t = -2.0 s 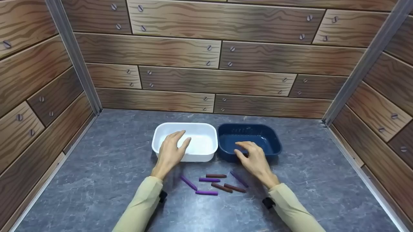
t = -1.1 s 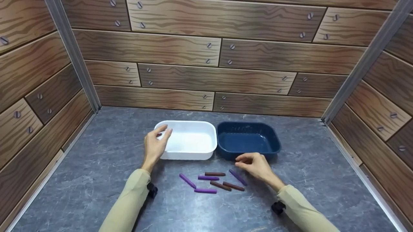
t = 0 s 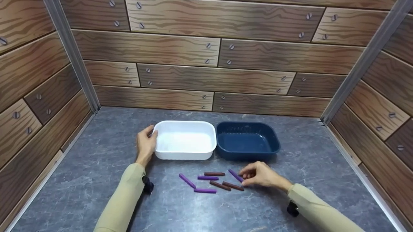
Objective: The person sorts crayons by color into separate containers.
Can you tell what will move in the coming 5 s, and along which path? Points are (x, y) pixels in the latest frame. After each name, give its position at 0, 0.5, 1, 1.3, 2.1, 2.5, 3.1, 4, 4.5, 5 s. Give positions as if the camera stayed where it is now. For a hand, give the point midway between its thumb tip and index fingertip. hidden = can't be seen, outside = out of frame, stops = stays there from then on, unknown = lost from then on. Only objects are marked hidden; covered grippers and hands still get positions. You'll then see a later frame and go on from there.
purple crayon: (237, 176) (236, 176) (236, 175) (235, 168) (221, 158) (215, 151) (208, 144) (192, 133) (188, 129) (187, 128)
right hand: (244, 181) (245, 181) (246, 178) (246, 171) (234, 160) (227, 152) (222, 146) (205, 136) (201, 131) (199, 130)

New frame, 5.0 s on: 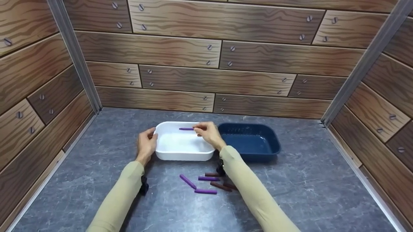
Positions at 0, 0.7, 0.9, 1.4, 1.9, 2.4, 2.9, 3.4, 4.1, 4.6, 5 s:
right hand: (200, 131) (200, 130) (200, 129) (199, 129) (199, 129) (198, 129) (203, 134) (211, 145) (216, 157) (219, 165) (218, 176)

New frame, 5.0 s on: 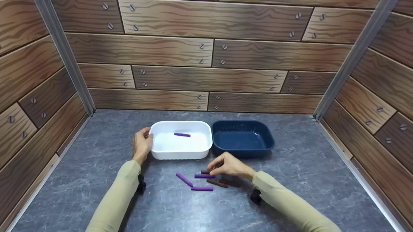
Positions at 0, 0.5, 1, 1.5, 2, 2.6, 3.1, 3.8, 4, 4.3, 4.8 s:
purple crayon: (205, 176) (204, 175) (203, 176) (204, 172) (202, 169) (196, 155) (191, 143) (184, 132) (182, 131) stops
right hand: (215, 173) (215, 177) (214, 175) (214, 171) (213, 167) (208, 155) (204, 144) (196, 134) (196, 133) stops

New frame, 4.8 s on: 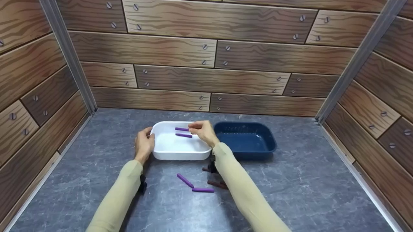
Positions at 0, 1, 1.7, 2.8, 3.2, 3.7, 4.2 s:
purple crayon: (183, 129) (183, 142) stops
right hand: (196, 131) (195, 129) (200, 134) (212, 155) (214, 166) (214, 185) (214, 190)

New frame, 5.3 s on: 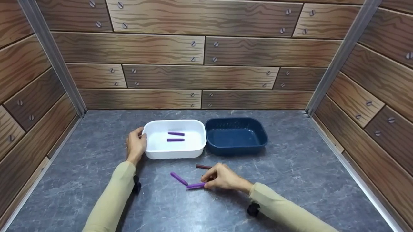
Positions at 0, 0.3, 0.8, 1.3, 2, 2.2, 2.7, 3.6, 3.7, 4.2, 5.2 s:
purple crayon: (197, 186) (195, 183) (194, 182) (192, 176) (189, 163) (187, 159) (185, 143) (178, 133) (177, 132) (175, 131) (176, 126)
right hand: (209, 185) (208, 183) (207, 182) (205, 176) (202, 165) (201, 161) (199, 146) (192, 137) (191, 136) (188, 134) (189, 129)

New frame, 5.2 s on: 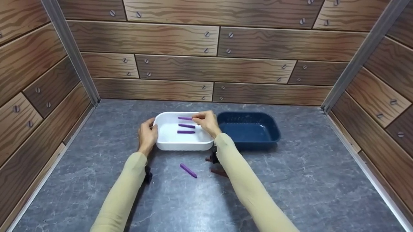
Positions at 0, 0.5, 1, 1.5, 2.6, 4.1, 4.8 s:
purple crayon: (187, 119) (186, 121) (188, 130) stops
right hand: (199, 122) (198, 122) (198, 122) (197, 124) (199, 147) (198, 175) (196, 171)

